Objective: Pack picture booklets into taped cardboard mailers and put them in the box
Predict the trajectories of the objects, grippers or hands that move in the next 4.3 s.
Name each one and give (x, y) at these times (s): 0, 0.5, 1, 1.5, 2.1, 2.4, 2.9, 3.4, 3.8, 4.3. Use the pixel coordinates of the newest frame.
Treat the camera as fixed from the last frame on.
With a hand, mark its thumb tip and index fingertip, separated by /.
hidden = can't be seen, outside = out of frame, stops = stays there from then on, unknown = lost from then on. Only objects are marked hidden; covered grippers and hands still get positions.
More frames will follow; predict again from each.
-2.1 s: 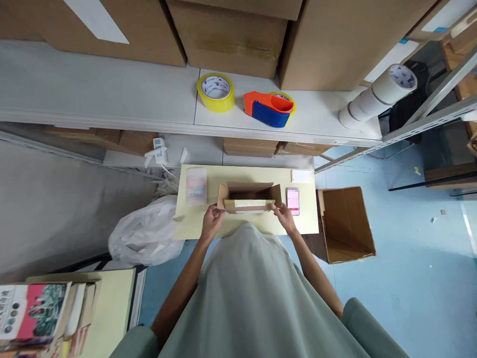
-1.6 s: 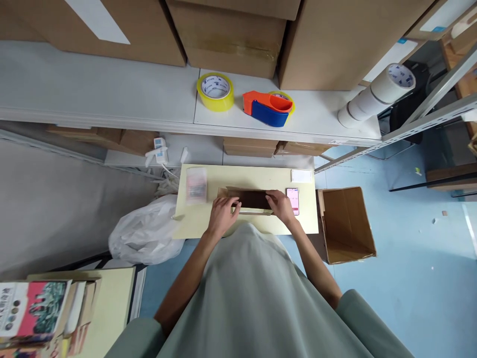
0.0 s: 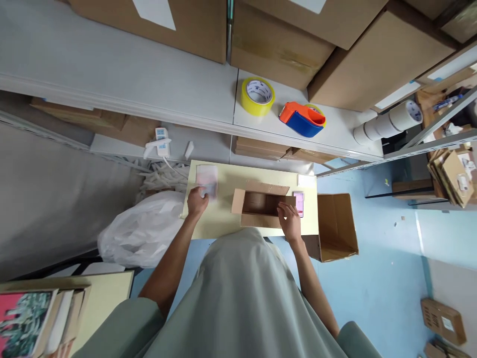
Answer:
small cardboard mailer box: (262, 205) (263, 205) (267, 206) (273, 205) (274, 204) (273, 206) (272, 207) stops
plastic-wrapped picture booklet: (206, 182) (206, 181) (206, 182) (240, 171) (279, 204) (273, 208) (271, 207) (265, 205) stops
left hand: (206, 194)/(207, 189) (207, 185)/(192, 183) (199, 184)/(199, 184) (227, 179)/(224, 176) (270, 202)/(271, 204) (266, 204)/(266, 206) (265, 205)/(268, 205) (235, 207)/(237, 205) (244, 209)/(246, 207) (257, 228)/(257, 205)
right hand: (279, 208)/(275, 205) (284, 218)/(282, 214) (289, 211)/(284, 208) (297, 205)/(292, 202) (294, 207)/(291, 203) (294, 208)/(290, 204) (294, 209)/(291, 205) (293, 210)/(290, 208) (291, 211)/(288, 209) (278, 228)/(276, 211)

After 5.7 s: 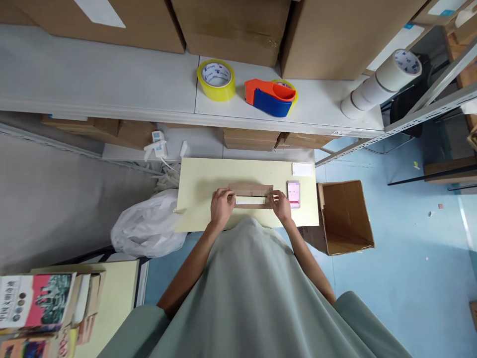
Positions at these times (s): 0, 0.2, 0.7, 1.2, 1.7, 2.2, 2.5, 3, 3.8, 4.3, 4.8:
small cardboard mailer box: (250, 197) (251, 197) (249, 197) (249, 198) (252, 195) (254, 194) (254, 194) (254, 194) (254, 194) (239, 198) (232, 194)
orange and blue tape dispenser: (271, 97) (271, 97) (271, 97) (271, 97) (271, 97) (271, 97) (269, 96) (253, 121) (224, 192) (228, 191) (232, 195)
left hand: (233, 195)/(235, 194) (233, 195)/(236, 195) (237, 195)/(237, 193) (238, 196)/(235, 192) (238, 194)/(239, 191) (238, 150)/(241, 152) (216, 148)/(220, 148) (168, 169)/(183, 166) (174, 190)/(191, 178) (189, 198)/(188, 189) (196, 199)/(197, 193)
right hand: (270, 196)/(269, 194) (269, 196)/(270, 193) (262, 196)/(266, 191) (260, 196)/(265, 192) (265, 195)/(268, 189) (270, 113)/(275, 96) (265, 108)/(274, 93) (248, 134)/(264, 119) (221, 206)/(233, 193) (227, 207)/(233, 185) (231, 209)/(238, 192)

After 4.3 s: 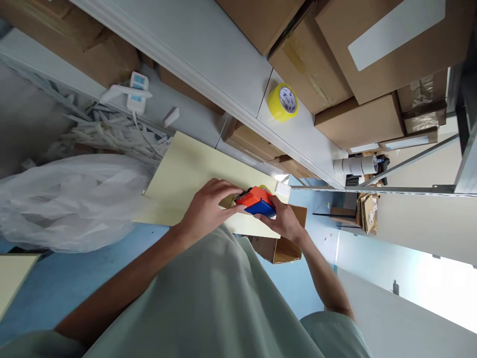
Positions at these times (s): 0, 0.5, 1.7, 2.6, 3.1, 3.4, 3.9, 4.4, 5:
small cardboard mailer box: (231, 201) (231, 197) (248, 204) (240, 201) (239, 199) (238, 200) (245, 203) stops
orange and blue tape dispenser: (257, 201) (256, 204) (250, 225) (268, 210) (261, 205) (264, 207) (261, 213) (269, 214) (273, 211)
left hand: (245, 202)/(245, 193) (241, 203)/(242, 197) (238, 216)/(233, 216) (229, 195)/(225, 198) (233, 197)/(231, 198) (227, 203)/(220, 195) (240, 208)/(245, 194) (239, 206)/(242, 198) (233, 209)/(238, 197)
right hand: (255, 215)/(261, 197) (254, 218)/(260, 203) (247, 235)/(258, 229) (261, 213)/(278, 218) (255, 208)/(272, 212) (258, 209)/(274, 212) (257, 216)/(274, 219) (266, 218)/(279, 217) (270, 215)/(277, 214)

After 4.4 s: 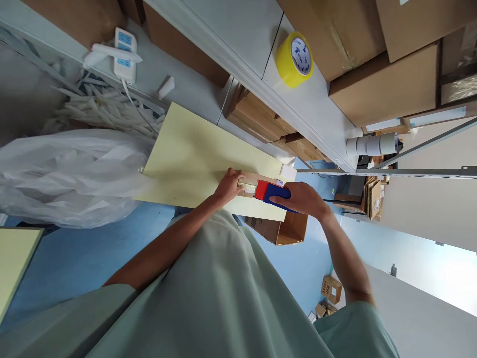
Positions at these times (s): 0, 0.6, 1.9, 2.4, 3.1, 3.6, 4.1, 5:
small cardboard mailer box: (250, 185) (251, 186) (253, 185) (252, 185) (253, 185) (254, 184) (239, 174) (225, 172)
orange and blue tape dispenser: (274, 195) (279, 193) (299, 196) (285, 194) (284, 196) (283, 187) (273, 184) (251, 213)
left hand: (242, 187)/(245, 179) (235, 190)/(241, 178) (254, 180)/(231, 172) (253, 180)/(231, 172) (252, 180)/(233, 170) (253, 180)/(233, 169) (216, 173)/(218, 171) (201, 178)/(201, 163)
right hand: (271, 198)/(285, 198) (274, 196)/(282, 196) (294, 198)/(299, 201) (284, 196)/(285, 193) (283, 198)/(279, 197) (282, 186)/(281, 191) (272, 182)/(268, 189) (246, 219)/(252, 214)

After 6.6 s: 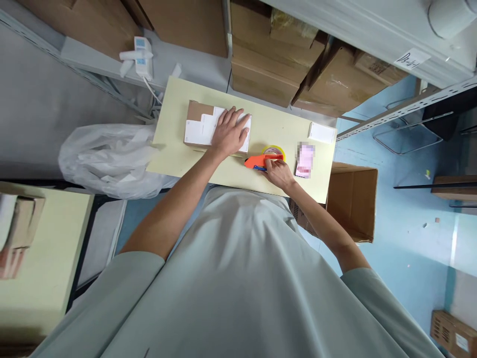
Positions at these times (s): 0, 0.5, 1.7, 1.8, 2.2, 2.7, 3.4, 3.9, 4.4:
small cardboard mailer box: (217, 127) (217, 128) (228, 142) (229, 142) (231, 143) (221, 150) (229, 138) stops
orange and blue tape dispenser: (265, 160) (264, 158) (257, 172) (268, 163) (274, 151) (264, 160) (239, 171) (277, 147) (275, 145)
left hand: (251, 129)/(251, 115) (251, 129)/(252, 115) (251, 150)/(254, 154) (251, 151)/(253, 154) (254, 152)/(256, 153) (226, 120)/(217, 112) (249, 138)/(251, 133) (251, 139)/(253, 134) (247, 130)/(239, 116)
right hand: (257, 169)/(264, 162) (256, 167)/(263, 161) (263, 176)/(257, 174) (271, 168)/(266, 166) (275, 155)/(272, 150) (269, 165)/(260, 159) (241, 176)/(234, 177) (279, 154)/(275, 151) (277, 151)/(273, 152)

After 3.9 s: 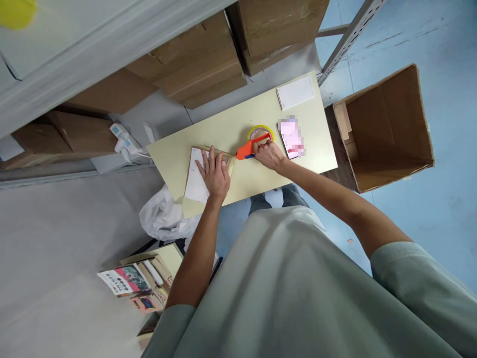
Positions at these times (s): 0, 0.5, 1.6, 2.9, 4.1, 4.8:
small cardboard mailer box: (207, 175) (208, 176) (219, 178) (215, 178) (211, 184) (192, 208)
orange and blue tape dispenser: (255, 144) (251, 146) (273, 155) (257, 148) hidden (197, 71)
left hand: (224, 162)/(225, 152) (215, 158)/(203, 147) (241, 178)/(239, 166) (240, 176)/(238, 165) (239, 176)/(238, 163) (195, 137)/(181, 105)
right hand: (260, 151)/(257, 148) (256, 152)/(254, 151) (278, 159)/(275, 158) (260, 156)/(257, 152) unknown

